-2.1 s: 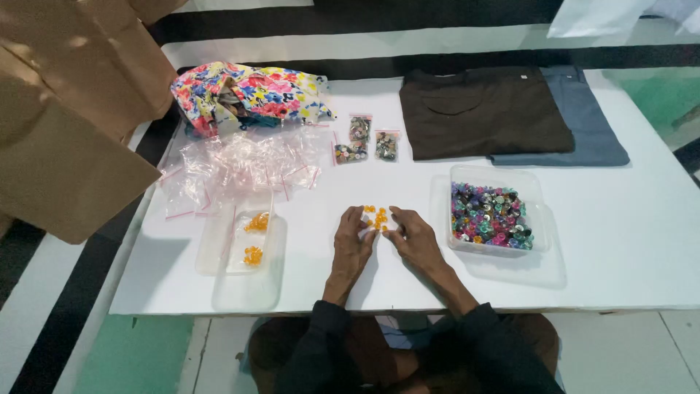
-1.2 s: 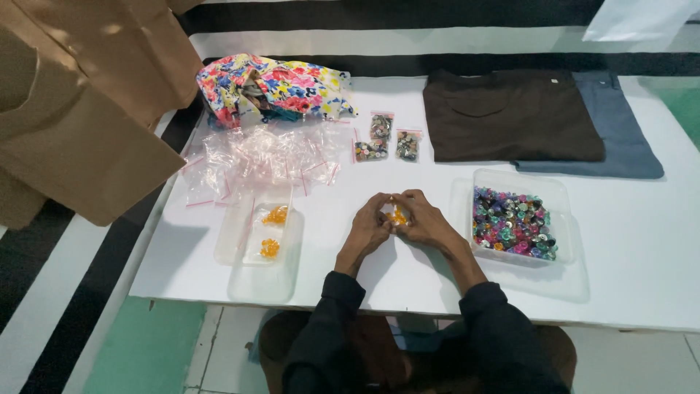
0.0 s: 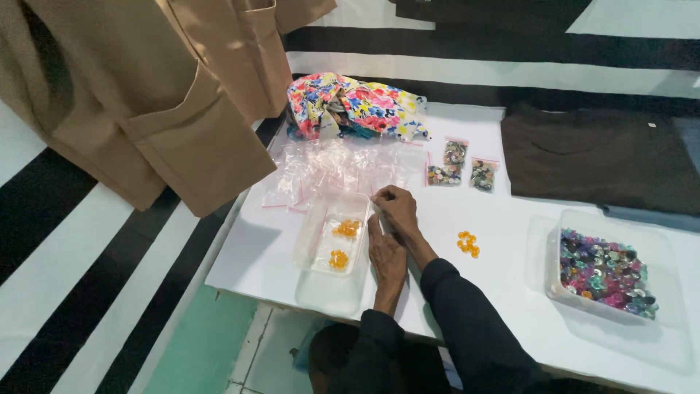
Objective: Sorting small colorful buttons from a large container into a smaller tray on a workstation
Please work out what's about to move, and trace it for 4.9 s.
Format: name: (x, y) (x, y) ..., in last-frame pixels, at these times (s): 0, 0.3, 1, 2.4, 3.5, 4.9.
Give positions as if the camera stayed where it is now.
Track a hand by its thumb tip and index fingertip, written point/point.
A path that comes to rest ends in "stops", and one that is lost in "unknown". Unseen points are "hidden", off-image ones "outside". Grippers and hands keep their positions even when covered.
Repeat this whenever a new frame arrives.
small clear zip bag: (382, 182) (405, 183) (490, 226) (502, 284) (495, 290) (454, 246)
left hand: (385, 235)/(376, 212) (394, 224)/(380, 214) (479, 250)/(459, 238) (499, 295)/(503, 284) (488, 296)/(503, 279) (443, 245)/(448, 233)
right hand: (374, 198)/(375, 195) (407, 194)/(411, 192) (501, 239)/(508, 241) (519, 291)/(514, 292) (506, 290)/(507, 292) (475, 260)/(472, 249)

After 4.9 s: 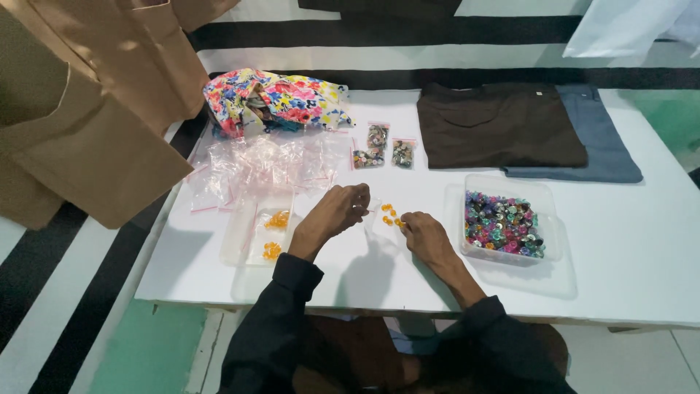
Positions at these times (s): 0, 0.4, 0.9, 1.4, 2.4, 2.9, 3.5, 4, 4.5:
bunch of orange buttons: (390, 216) (390, 216) (390, 216) (390, 216) (390, 216) (390, 216) (366, 225) stops
right hand: (404, 229)/(401, 220) (408, 230)/(404, 224) (383, 208)/(381, 193) (396, 205)/(393, 199) (383, 200)/(382, 190) (382, 199)/(379, 190) (399, 219)/(389, 214) (386, 201)/(383, 190) (398, 192)/(398, 184)

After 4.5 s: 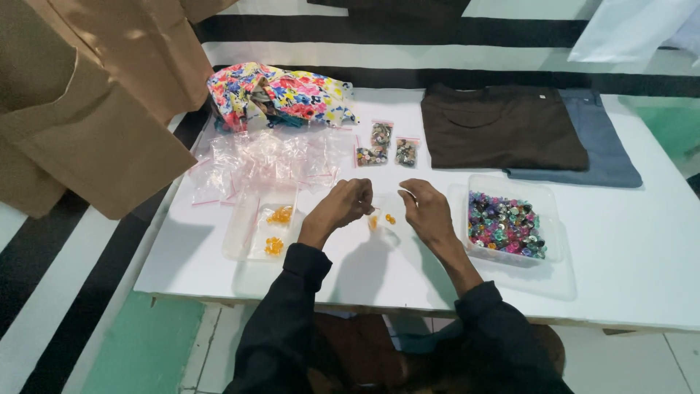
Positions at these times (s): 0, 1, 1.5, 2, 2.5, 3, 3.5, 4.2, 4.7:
bunch of orange buttons: (373, 222) (371, 224) (374, 224) (385, 232) (390, 242) (391, 239) (354, 226) (275, 217) (268, 223)
small clear zip bag: (375, 216) (373, 216) (376, 216) (386, 221) (391, 230) (392, 231) (352, 218) (269, 212) (268, 221)
left hand: (367, 210)/(367, 205) (366, 211)/(365, 208) (368, 212)/(367, 207) (389, 216)/(377, 175) (399, 220)/(388, 215) (393, 227)/(396, 221) (345, 207)/(344, 204) (251, 207)/(242, 197) (254, 224)/(261, 219)
right hand: (401, 191)/(401, 183) (391, 199)/(387, 190) (382, 216)/(388, 187) (396, 214)/(395, 185) (406, 213)/(402, 205) (402, 222)/(398, 219) (363, 221)/(362, 204) (278, 209)/(270, 192) (271, 206)/(278, 202)

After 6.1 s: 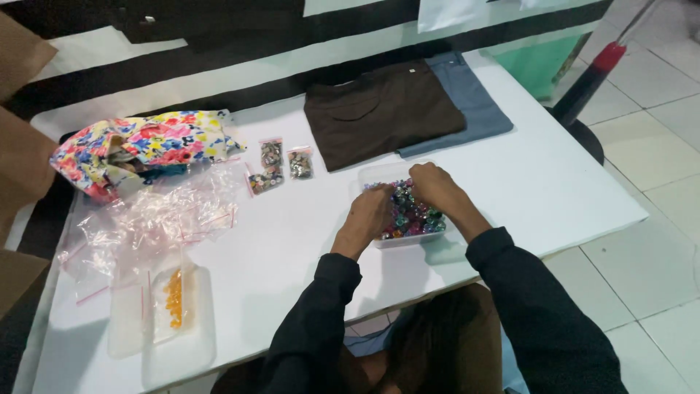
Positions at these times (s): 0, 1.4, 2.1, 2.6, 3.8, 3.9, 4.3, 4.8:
left hand: (383, 211)/(394, 193) (386, 208)/(392, 199) (391, 196)/(392, 187) (378, 191)/(382, 187) stops
right hand: (418, 192)/(417, 184) (423, 202)/(417, 197) (397, 191)/(396, 193) (400, 182)/(406, 183) (408, 200)/(403, 196) (404, 207)/(399, 200) (398, 186)/(394, 185) (398, 184)/(397, 187)

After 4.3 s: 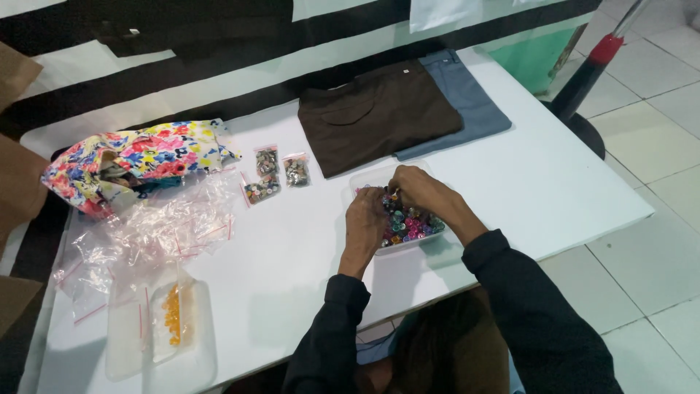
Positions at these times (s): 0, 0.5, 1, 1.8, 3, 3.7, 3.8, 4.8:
left hand: (378, 201)/(385, 195) (379, 201)/(385, 193) (380, 203)/(386, 194) (391, 206)/(393, 199) (293, 243)/(287, 231) (296, 242)/(284, 230) (302, 235)/(292, 226) (385, 214)/(392, 207)
right hand: (398, 191)/(394, 190) (398, 189)/(397, 193) (404, 198)/(399, 197) (395, 197)/(392, 204) (298, 242)/(293, 229) (310, 249)/(307, 226) (327, 243)/(321, 228) (420, 213)/(412, 201)

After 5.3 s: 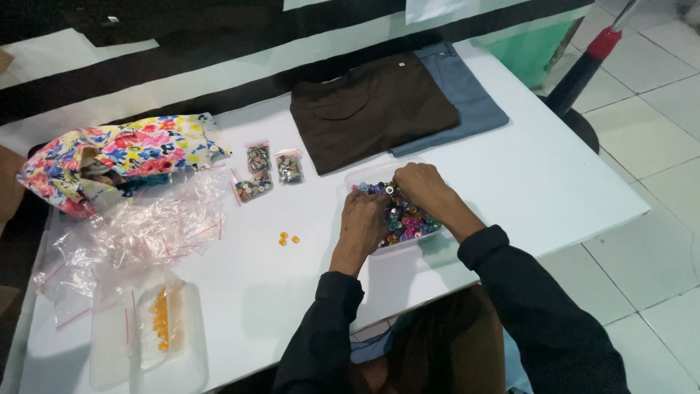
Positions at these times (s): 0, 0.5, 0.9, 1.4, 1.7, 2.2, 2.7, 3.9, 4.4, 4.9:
left hand: (380, 212)/(387, 206) (380, 210)/(389, 205) (378, 214)/(388, 197) (377, 210)/(384, 188) (387, 207)/(388, 192) (377, 209)/(384, 197) (379, 208)/(386, 197) (385, 203)/(387, 191) (383, 200)/(384, 193) (382, 203)/(386, 202)
right hand: (405, 190)/(405, 186) (408, 188)/(403, 182) (404, 189)/(402, 190) (403, 198)/(402, 196) (397, 201)/(391, 200) (406, 187)/(406, 186) (401, 184)/(403, 187) (389, 195)/(383, 199) (405, 185)/(395, 180) (413, 204)/(411, 195)

